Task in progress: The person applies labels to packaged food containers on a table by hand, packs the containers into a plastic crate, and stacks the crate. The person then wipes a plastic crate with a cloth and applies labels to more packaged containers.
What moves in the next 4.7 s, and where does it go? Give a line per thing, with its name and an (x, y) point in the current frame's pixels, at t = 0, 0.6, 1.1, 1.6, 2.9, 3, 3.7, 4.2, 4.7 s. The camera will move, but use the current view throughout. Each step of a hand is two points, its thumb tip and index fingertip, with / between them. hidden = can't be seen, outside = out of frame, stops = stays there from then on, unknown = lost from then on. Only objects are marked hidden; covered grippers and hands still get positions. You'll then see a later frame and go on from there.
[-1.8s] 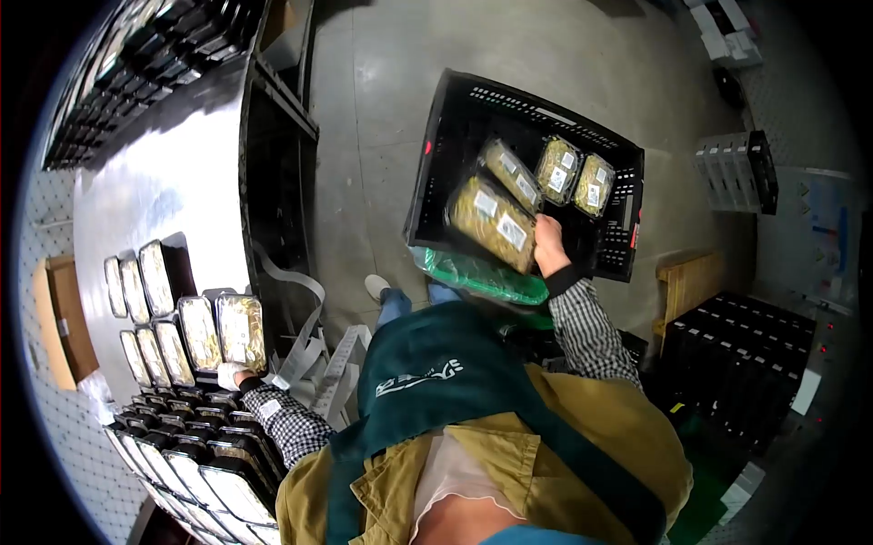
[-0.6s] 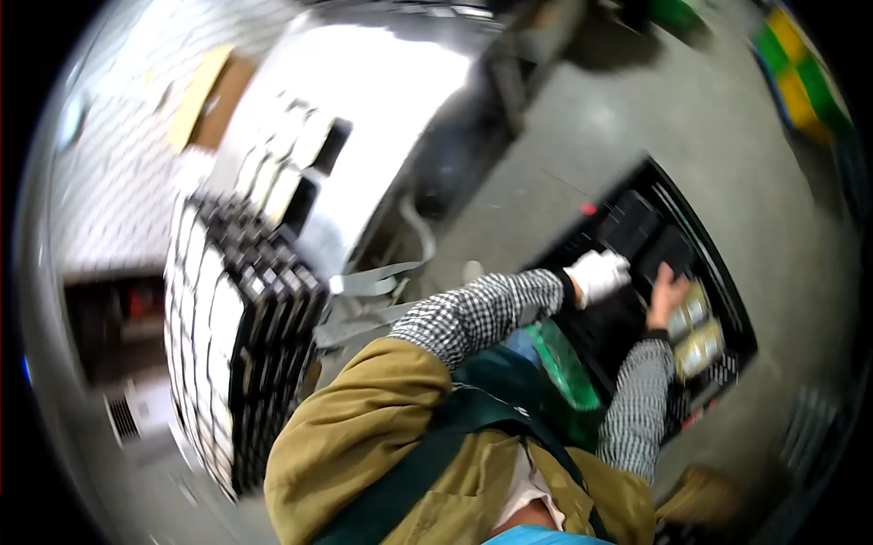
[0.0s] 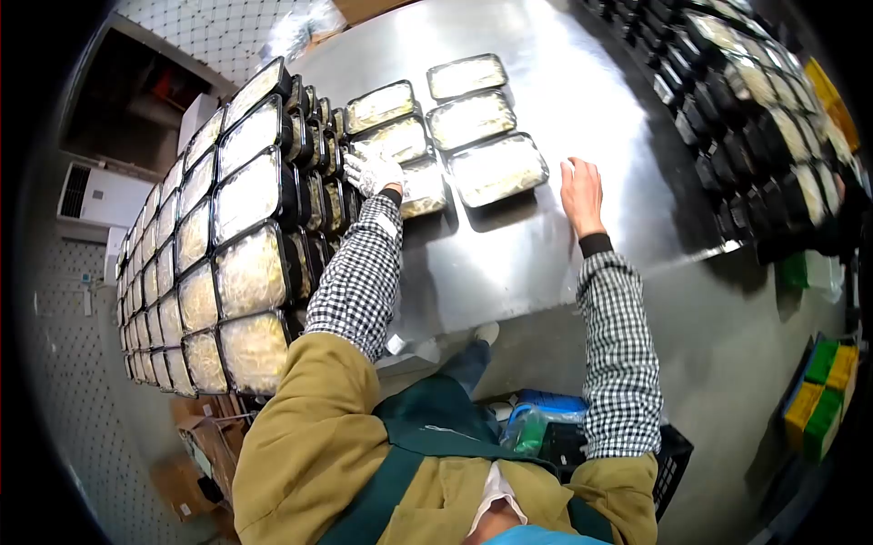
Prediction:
pair of packaged food containers: (486, 144) (552, 187) (597, 541) outside (643, 514) stops
pair of packaged food containers: (408, 166) (448, 182) (442, 166) (613, 409) (609, 484) stops
packaged food container: (379, 106) (379, 106) (379, 106) (379, 106) (379, 106) (379, 106) (484, 141) (626, 243) (544, 520)
packaged food container: (467, 76) (467, 76) (467, 76) (467, 76) (467, 76) (467, 76) (467, 76) (509, 82) (620, 137)
left hand: (384, 152)/(360, 148) (428, 158)/(412, 142) (421, 144)/(401, 158) (639, 432)/(637, 413) (586, 286)/(581, 276) (542, 234)/(539, 229) (487, 157)/(485, 155) (498, 83)/(489, 84) (614, 138)/(608, 144)
right hand: (562, 166)/(570, 162) (591, 173)/(596, 174) outside/(637, 544) outside/(596, 544) (599, 483)/(601, 478) (606, 483)/(608, 479) (620, 264)/(626, 255) (643, 266)/(650, 260) outside

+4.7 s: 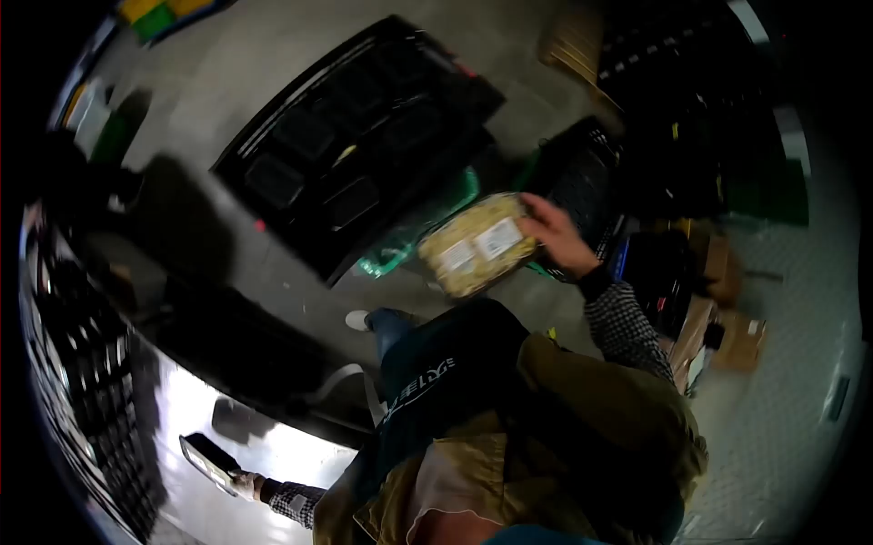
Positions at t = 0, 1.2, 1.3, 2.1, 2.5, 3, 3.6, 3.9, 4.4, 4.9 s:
packaged food container: (479, 245) (602, 160) (602, 160) hidden hidden hidden hidden hidden hidden hidden
packaged food container: (211, 463) (622, 196) (603, 196) hidden hidden hidden hidden hidden hidden hidden
black folding plastic crate: (355, 143) (355, 143) (355, 143) (356, 135) (411, 86) (547, 2) outside outside outside outside
left hand: (216, 464)/(221, 458) (539, 232)/(530, 225) (500, 238)/(488, 230) (255, 236)/(256, 243) (273, 169)/(274, 174) outside outside outside outside outside
right hand: (520, 222)/(516, 197) (610, 213)/(621, 197) (594, 213)/(600, 197) (459, 84)/(463, 75) (511, 57)/(512, 57) (612, 35)/(615, 40) (634, 25)/(634, 29) (638, 22)/(639, 26) (620, 5)/(620, 8) (591, 6)/(589, 8)

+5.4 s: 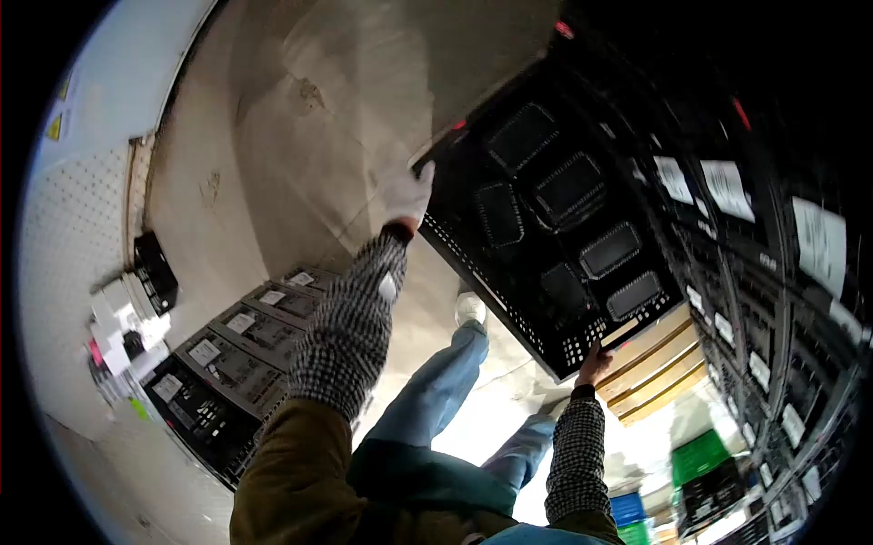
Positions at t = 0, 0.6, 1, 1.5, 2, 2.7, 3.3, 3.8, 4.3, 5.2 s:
black folding plastic crate: (552, 225) (569, 220) (571, 222) (547, 219) (558, 234) (563, 229) (575, 246) (575, 246) hidden hidden
left hand: (436, 169)/(400, 142) (444, 228)/(421, 215) (442, 226)/(421, 218) (432, 219)/(424, 211) (429, 221)/(416, 217) (444, 217)/(425, 210) (518, 473)/(517, 463) outside (681, 530)/(683, 524) outside
right hand: (598, 341)/(601, 346) (637, 334)/(634, 331) (618, 360)/(631, 336) (620, 338)/(622, 334) (618, 338)/(619, 337) (629, 331)/(631, 329) (545, 493)/(547, 489) outside outside outside

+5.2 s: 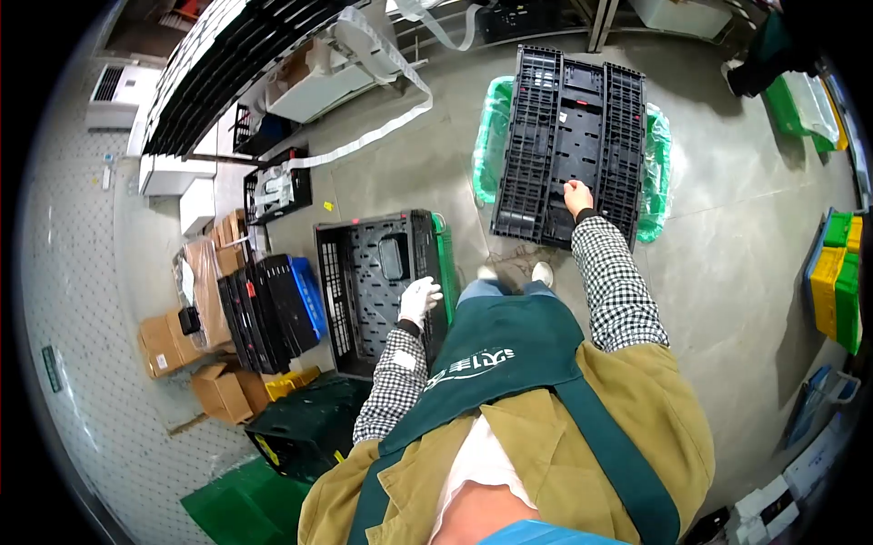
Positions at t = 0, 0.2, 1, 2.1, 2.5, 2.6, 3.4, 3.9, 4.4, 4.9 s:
black folding plastic crate: (570, 147) (574, 149) (577, 131) (539, 145) (542, 145) (540, 145) (530, 161) (518, 173) (518, 173) hidden
small white label scrap: (562, 117) (562, 117) (562, 117) (562, 117) (527, 135) hidden hidden hidden hidden hidden
left hand: (428, 281)/(432, 278) (404, 200)/(409, 198) (522, 108)/(530, 103) (547, 43)/(577, 53) (474, 85)/(496, 84) (477, 85)/(498, 85) (466, 117)/(495, 119) (356, 161)/(365, 186) (261, 227)/(267, 244) (218, 294)/(214, 304)
right hand: (564, 183)/(568, 182) (550, 160)/(558, 165) (648, 190)/(641, 184) (491, 258)/(512, 256) (527, 122)/(532, 124) (528, 124)/(530, 127) (393, 316)/(397, 324) (305, 171)/(308, 167) (240, 200)/(243, 198) (208, 243)/(208, 243)

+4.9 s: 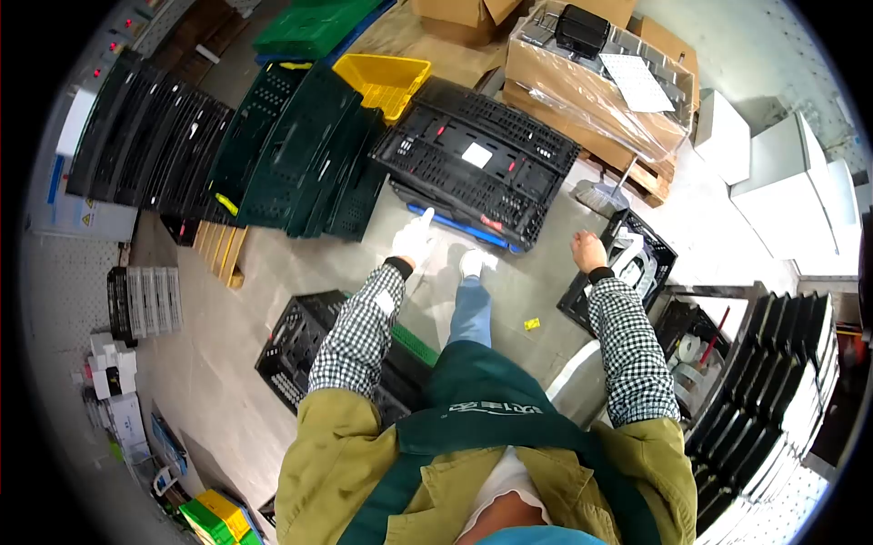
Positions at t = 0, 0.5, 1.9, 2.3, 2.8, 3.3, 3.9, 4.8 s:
black folding plastic crate: (477, 157) (477, 161) (480, 181) (480, 183) (481, 174) (486, 166) (476, 158) (476, 158)
blue cloth: (653, 380) (653, 380) (653, 380) (653, 380) (653, 380) (653, 380) (653, 380) (675, 295)
left hand: (434, 242)/(430, 209) (467, 158)/(460, 153) (442, 141)/(430, 138) (439, 146)/(430, 145) (401, 129)/(399, 127) (407, 132)/(414, 115) (467, 236)/(476, 217) (455, 262)/(449, 239)
right hand: (572, 242)/(574, 236) (508, 132)/(505, 125) (523, 178)/(537, 177) (523, 170)/(536, 166) (566, 178)/(574, 177) (574, 169)/(572, 155) (630, 379)/(625, 388) (676, 329)/(685, 315)

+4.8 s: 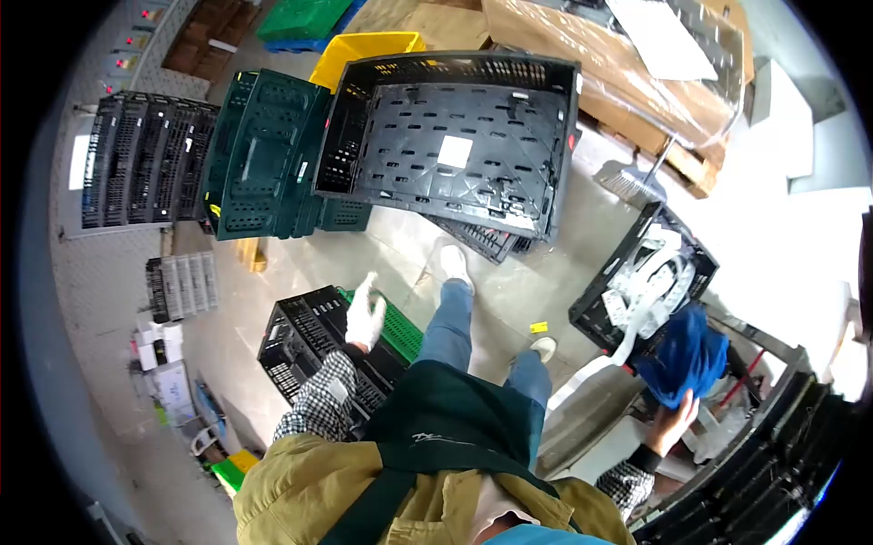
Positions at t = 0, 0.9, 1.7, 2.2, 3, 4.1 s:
black folding plastic crate: (450, 146) (453, 144) (454, 155) (434, 131) (431, 129) (407, 133)
blue cloth: (682, 354) (398, 100) (481, 178) (409, 182) (416, 183) (496, 173)
white square label: (454, 151) (454, 151) (454, 151) (454, 151) (454, 151) (479, 101)
left hand: (379, 299)/(371, 274) (331, 160)/(329, 146) (335, 169)/(331, 154) (333, 144)/(327, 123) (340, 133)/(343, 123) (341, 166)/(337, 156)
right hand: (670, 401)/(686, 387) (381, 106)/(380, 89) (489, 182)/(486, 162) (417, 188)/(408, 172) (434, 191)/(426, 177) (471, 100)/(472, 96)

